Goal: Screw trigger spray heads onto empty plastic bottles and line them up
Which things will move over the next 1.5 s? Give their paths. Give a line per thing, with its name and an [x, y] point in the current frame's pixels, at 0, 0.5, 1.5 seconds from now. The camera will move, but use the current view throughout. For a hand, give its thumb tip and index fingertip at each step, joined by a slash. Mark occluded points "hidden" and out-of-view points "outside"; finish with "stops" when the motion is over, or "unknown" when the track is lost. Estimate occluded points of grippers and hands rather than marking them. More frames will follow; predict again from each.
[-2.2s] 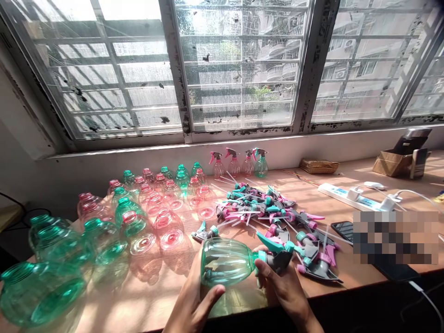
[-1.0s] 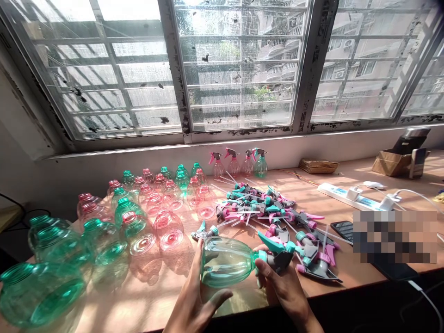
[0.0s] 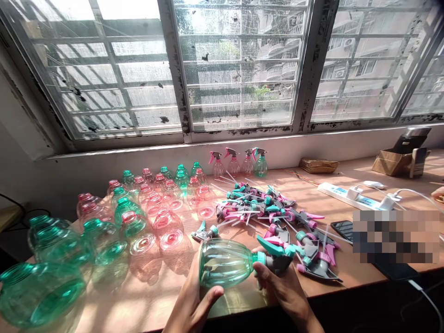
right hand: [254, 261]/[259, 278] [256, 257]/[253, 255] [254, 258]/[255, 268]

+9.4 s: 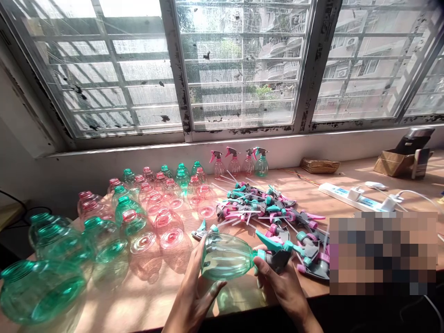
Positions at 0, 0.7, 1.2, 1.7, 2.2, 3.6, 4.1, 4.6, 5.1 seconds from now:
left hand: [220, 275]/[206, 239] [220, 274]/[207, 238] [221, 275]/[207, 239] [222, 276]/[211, 240] [220, 279]/[210, 241] [223, 279]/[206, 238] [224, 282]/[208, 239] stops

